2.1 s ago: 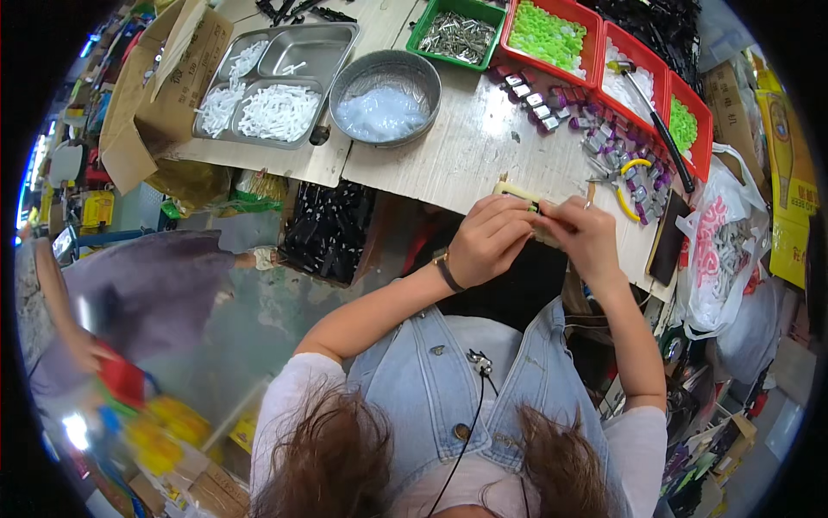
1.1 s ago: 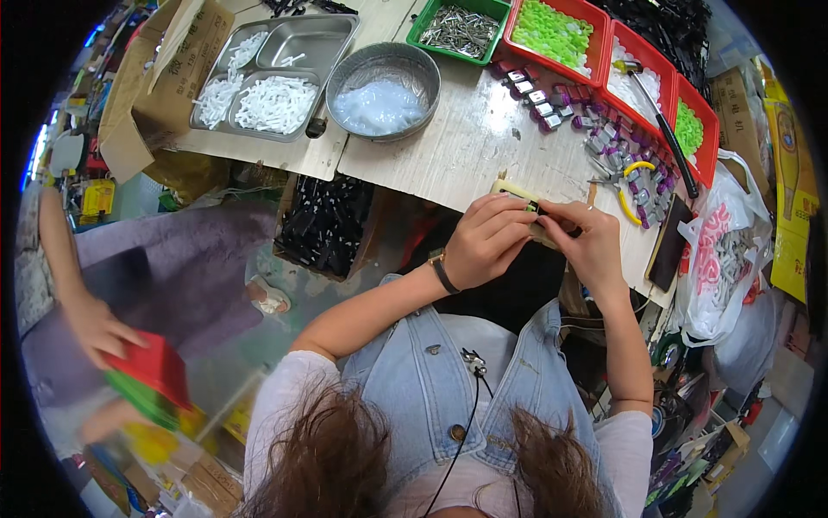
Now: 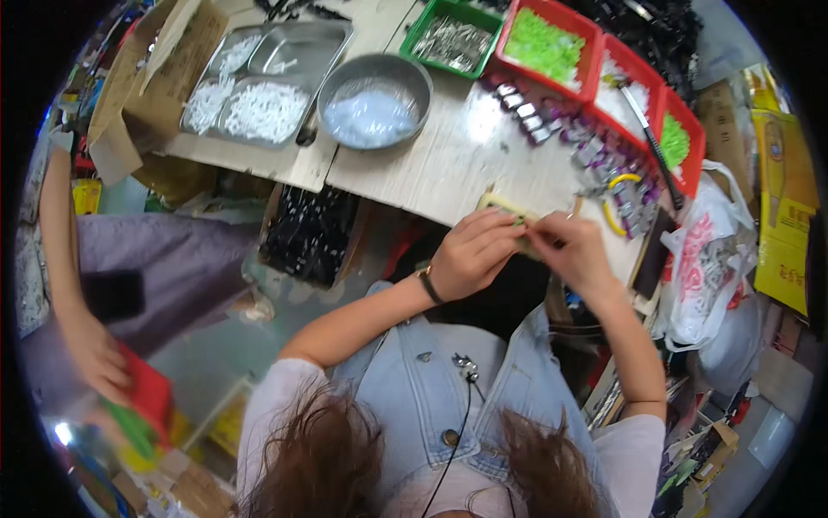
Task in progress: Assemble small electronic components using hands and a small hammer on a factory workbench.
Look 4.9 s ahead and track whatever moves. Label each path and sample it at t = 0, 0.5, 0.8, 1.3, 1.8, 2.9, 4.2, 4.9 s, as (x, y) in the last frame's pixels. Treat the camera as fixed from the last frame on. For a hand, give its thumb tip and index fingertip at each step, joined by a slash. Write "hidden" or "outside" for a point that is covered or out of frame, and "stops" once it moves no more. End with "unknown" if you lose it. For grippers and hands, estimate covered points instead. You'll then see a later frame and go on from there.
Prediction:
small black-handled hammer: (652, 141) (652, 141) (652, 141) (652, 141) (652, 141) (652, 141) (652, 141) (645, 121)
red plastic tray: hidden hidden hidden hidden hidden (673, 125) (715, 118) (728, 111)
batch of small white plastic parts: hidden hidden hidden hidden hidden (653, 129) (706, 115) (716, 110)
left hand: (512, 247)/(513, 244) (509, 241)/(510, 241) (504, 238)/(506, 237) (508, 248)/(506, 246) (509, 251)/(507, 249) (508, 253)/(505, 249) (666, 187)/(658, 185) (679, 154)/(671, 154)

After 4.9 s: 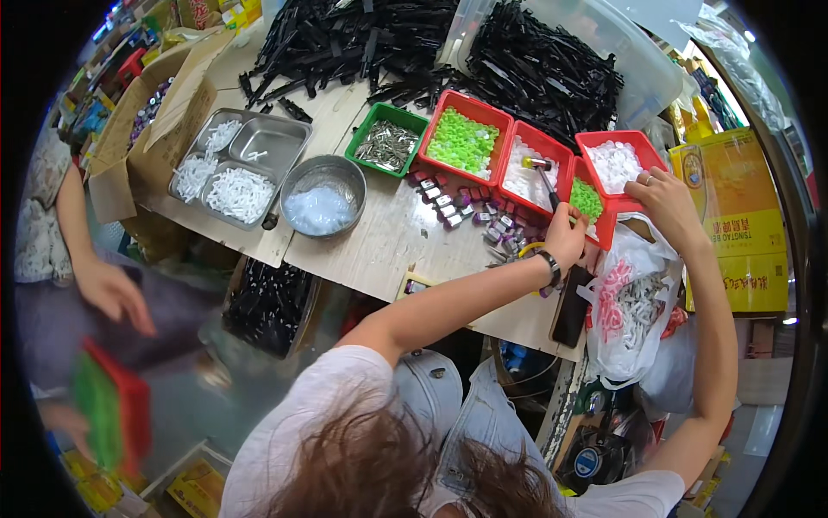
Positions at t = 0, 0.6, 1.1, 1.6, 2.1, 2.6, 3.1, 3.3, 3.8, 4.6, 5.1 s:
small black-handled hammer: (552, 193) (440, 258) (429, 252) (429, 248) (441, 236) (417, 252) stops
red plastic tray: (621, 163) (591, 164) (590, 141) (360, 48) (123, 215) (71, 318) hidden hidden hidden hidden hidden
batch of small white plastic parts: (615, 166) (558, 165) (535, 174) stops
left hand: (586, 215)/(579, 216) (437, 289)/(430, 287) (413, 261)/(410, 249) (415, 259)/(410, 248) (421, 247)/(422, 237) (396, 266)/(387, 259) (401, 300)/(399, 294) (408, 302)/(406, 296) (412, 313)/(411, 307) (449, 333)/(452, 325) (452, 331)/(455, 321)
right hand: (642, 210)/(633, 194) (599, 191)/(594, 192) (577, 172)/(583, 173) (464, 40)/(434, 29) (158, 172)/(143, 180) (76, 230)/(75, 232) (503, 311)/(504, 299) (524, 296)/(529, 285) (599, 210)/(601, 204) (466, 324)/(469, 316) (461, 337)/(469, 325)

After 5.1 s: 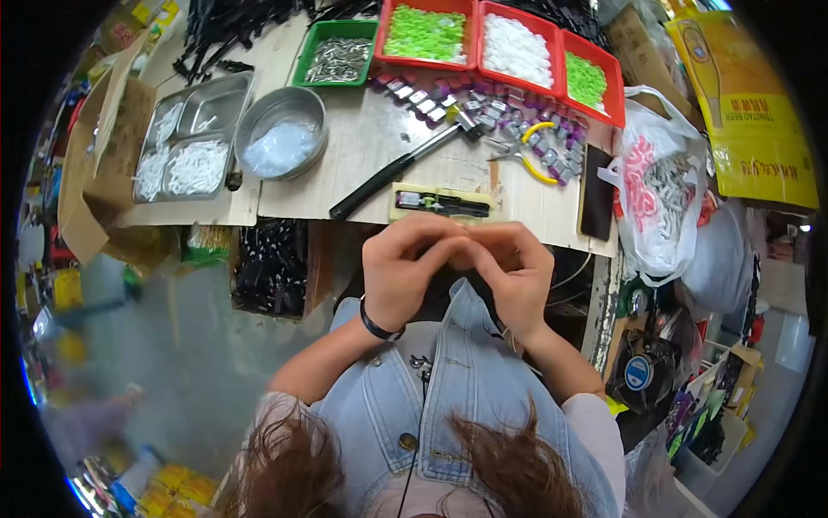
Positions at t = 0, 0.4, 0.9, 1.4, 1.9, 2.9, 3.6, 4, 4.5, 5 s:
small green plastic part: (470, 242) (482, 251) (447, 207) (438, 206) (431, 206) (431, 206) (431, 206) (431, 206) hidden hidden
white plastic stick: hidden hidden hidden hidden hidden hidden (430, 148) (419, 167) (471, 208) (463, 206)
left hand: (457, 244)/(457, 230) (483, 250)/(487, 239) (440, 244)/(441, 203) (439, 256)/(443, 207) (193, 116)/(196, 109) (265, 130)/(254, 129) (304, 140)/(307, 134) (382, 162)/(388, 156) (440, 213)/(430, 201) (442, 214)/(450, 193)
right hand: (470, 248)/(475, 232) (496, 258)/(497, 248) (468, 212)/(467, 202) (462, 216)/(460, 199) (454, 227)/(456, 186) (686, 170)/(686, 161) (441, 168)/(440, 148) (443, 195)/(446, 163) (493, 223)/(491, 206) (486, 226)/(483, 207)

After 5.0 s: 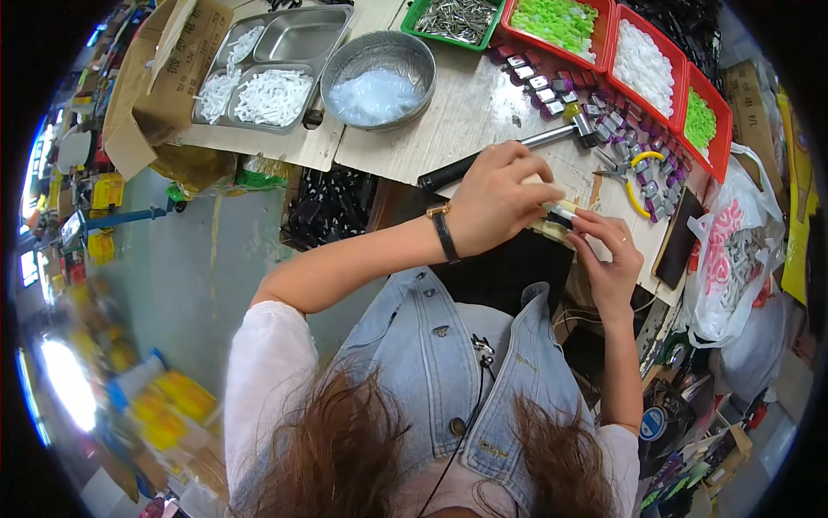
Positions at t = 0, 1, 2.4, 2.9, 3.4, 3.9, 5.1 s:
small black-handled hammer: (512, 148) (512, 148) (518, 123) (663, 174) (651, 244) (649, 206) hidden
left hand: (537, 214)/(553, 196) (535, 231)/(554, 213) (486, 147)/(470, 132) (579, 262)/(578, 213) (559, 306)/(545, 304) (506, 313)/(519, 298) (403, 140)/(400, 80)
right hand: (575, 238)/(579, 219) (574, 237)/(583, 227) (579, 203)/(582, 164) (633, 195)/(624, 176) (641, 269)/(655, 253) (644, 223)/(667, 209) unknown

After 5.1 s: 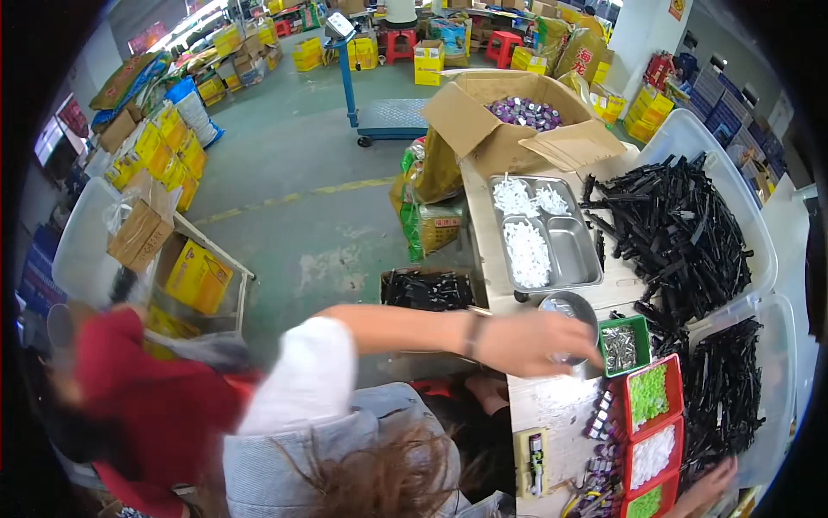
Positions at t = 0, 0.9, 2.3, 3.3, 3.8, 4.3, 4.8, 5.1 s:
small black-handled hammer: hidden (578, 514) (526, 517) (639, 482) (634, 494) stops
yellow-handled pliers: (582, 499) (582, 499) (582, 499) (582, 499) (590, 491) (556, 468) (542, 459) (566, 425)
black plastic housing with fitted parts: (536, 464) (536, 464) (536, 464) (569, 474) (545, 418) (555, 441) (537, 446) (439, 334)
black plastic cover: hidden (535, 457) (539, 466) (568, 473) (542, 416) (553, 438) (536, 446) (439, 333)
left hand: (564, 382)/(594, 366) (523, 444)/(545, 443) (520, 456)/(554, 460) (552, 484)/(559, 479) (541, 415)/(530, 425) (549, 446)/(558, 438) (536, 445)/(531, 456) (447, 335)/(445, 341)
right hand: (723, 453)/(729, 447) (530, 471)/(547, 466) outside (622, 494)/(638, 488) (579, 498)/(600, 488) (551, 469)/(557, 469) (534, 463)/(541, 462) (552, 431)/(551, 431)

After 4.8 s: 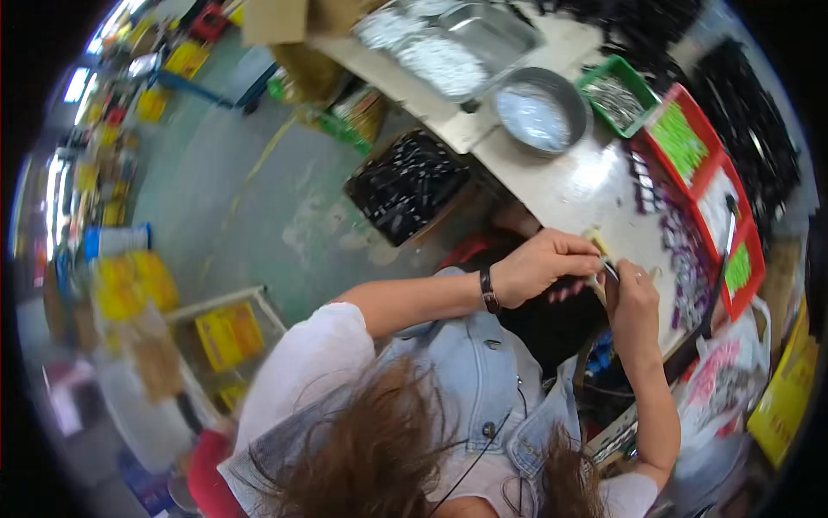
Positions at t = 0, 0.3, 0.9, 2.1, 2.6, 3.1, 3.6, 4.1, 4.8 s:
yellow-handled pliers: (612, 277) (618, 226) (655, 317) (651, 338) stops
black plastic housing with fitted parts: (596, 265) (419, 204) hidden hidden hidden hidden hidden hidden hidden
black plastic cover: (596, 263) (425, 203) hidden hidden hidden hidden hidden hidden hidden
black plastic housing: hidden hidden hidden (604, 258) (600, 272) (603, 271) stops
small purple and silver component: hidden hidden hidden (675, 261) (667, 249) (644, 266) (648, 266) (643, 262) (590, 255)
left hand: (595, 263)/(598, 277) (434, 200)/(438, 206) (587, 49)/(588, 40) (603, 282)/(629, 286) (591, 312)/(627, 292) (582, 310)/(626, 291) (614, 104)/(614, 100) (618, 101)/(618, 97) (624, 100)/(627, 100)
right hand: (607, 279)/(613, 275) (603, 234)/(602, 234) (648, 322)/(664, 304) (675, 268)/(682, 260) (662, 260)/(673, 247) (645, 279)/(657, 266) (655, 276)/(654, 261) (639, 273)/(650, 258) (673, 197)/(681, 187)

